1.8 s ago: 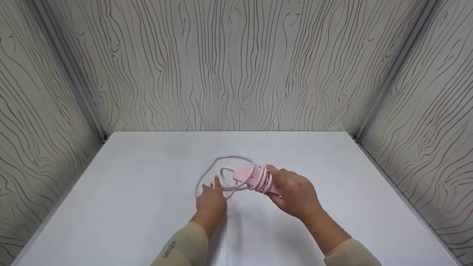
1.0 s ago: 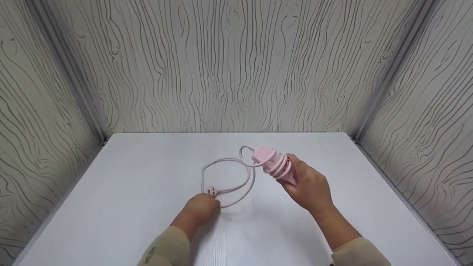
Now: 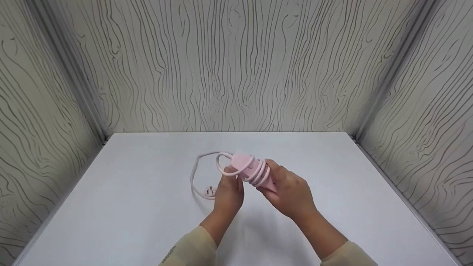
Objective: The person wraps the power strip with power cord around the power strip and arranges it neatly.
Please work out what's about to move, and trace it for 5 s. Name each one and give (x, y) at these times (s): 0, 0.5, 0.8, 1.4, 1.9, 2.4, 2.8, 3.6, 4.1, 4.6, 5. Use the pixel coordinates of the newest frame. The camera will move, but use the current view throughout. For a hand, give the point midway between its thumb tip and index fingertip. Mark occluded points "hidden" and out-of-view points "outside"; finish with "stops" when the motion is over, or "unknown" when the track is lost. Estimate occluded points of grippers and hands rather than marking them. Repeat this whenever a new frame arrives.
pink power strip with cord: (255, 172) (262, 160) (259, 170) (256, 196) (250, 204) (250, 203) (247, 200) (250, 170) (253, 166) (257, 164) (264, 166)
left hand: (247, 177) (258, 203) (257, 207) (259, 205) (260, 200) (262, 185) (255, 177) (253, 199) (249, 202) stops
right hand: (268, 180) (278, 176) (278, 184) (268, 201) (268, 206) (268, 207) (261, 199) (261, 179) (266, 176) (270, 175) (280, 178)

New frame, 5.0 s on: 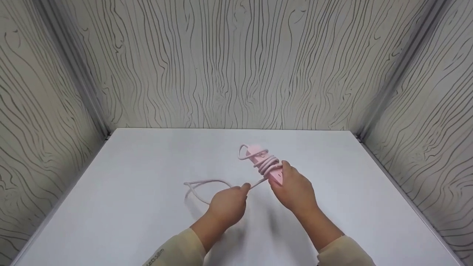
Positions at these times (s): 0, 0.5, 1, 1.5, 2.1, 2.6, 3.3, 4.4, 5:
pink power strip with cord: (268, 164) (282, 160) (277, 160) (284, 157) (297, 146) (288, 153) (270, 162) (261, 172) (244, 193)
left hand: (252, 199) (238, 220) (245, 211) (238, 199) (248, 217) (244, 202) (252, 159) (278, 132) (275, 129)
right hand: (283, 177) (296, 172) (292, 171) (298, 169) (308, 158) (302, 165) (286, 168) (276, 180) (257, 196)

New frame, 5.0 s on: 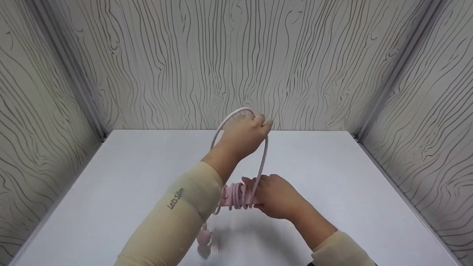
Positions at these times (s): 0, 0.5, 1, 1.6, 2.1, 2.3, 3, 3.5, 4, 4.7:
pink power strip with cord: (242, 195) (252, 199) (250, 203) (248, 185) (252, 163) (261, 152) (274, 147) (289, 140) (308, 139) (302, 154)
left hand: (272, 131) (263, 133) (251, 142) (253, 162) (246, 166) (251, 166) (248, 175) (255, 181) (232, 164) (255, 183)
right hand: (255, 198) (272, 201) (268, 202) (262, 189) (269, 174) (277, 167) (289, 160) (298, 156) (317, 156) (312, 168)

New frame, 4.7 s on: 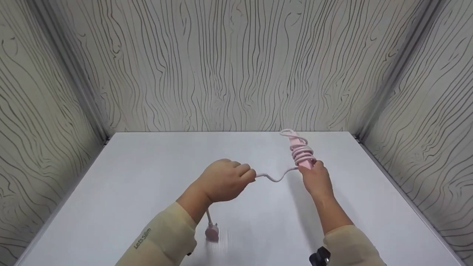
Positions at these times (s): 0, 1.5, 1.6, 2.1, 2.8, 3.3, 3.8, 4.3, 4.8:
pink power strip with cord: (302, 154) (266, 184) (265, 186) (257, 203) (260, 203) (257, 191) (264, 158) (275, 144) (278, 139)
left hand: (256, 184) (266, 163) (267, 162) (271, 162) (253, 155) (258, 173) (263, 177) (267, 187) (262, 185)
right hand: (313, 169) (282, 199) (282, 200) (277, 207) (281, 203) (274, 195) (279, 173) (286, 165) (287, 159)

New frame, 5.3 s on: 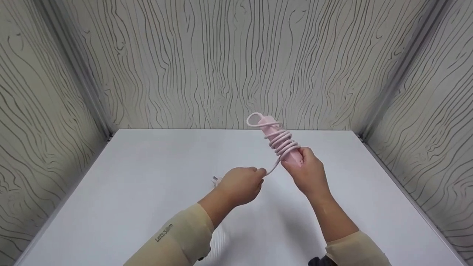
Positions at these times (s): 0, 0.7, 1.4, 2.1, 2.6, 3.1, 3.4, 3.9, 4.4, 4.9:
pink power strip with cord: (282, 142) (277, 155) (282, 168) (264, 191) (259, 206) (258, 197) (258, 188) (263, 160) (265, 159) (262, 164)
left hand: (266, 185) (259, 187) (253, 182) (260, 174) (257, 166) (253, 161) (255, 163) unknown
right hand: (294, 161) (295, 171) (305, 181) (289, 197) (279, 208) (277, 202) (274, 195) (278, 175) (283, 172) (285, 174)

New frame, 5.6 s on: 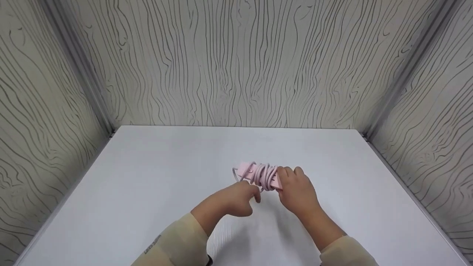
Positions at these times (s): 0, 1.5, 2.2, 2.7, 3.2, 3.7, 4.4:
pink power strip with cord: (262, 176) (260, 198) (259, 197) stops
left hand: (259, 211) (238, 198) (238, 201) (243, 202) (239, 197) (243, 195) (251, 193)
right hand: (284, 184) (280, 207) (280, 205) (283, 201) (283, 204) (283, 200) (281, 200)

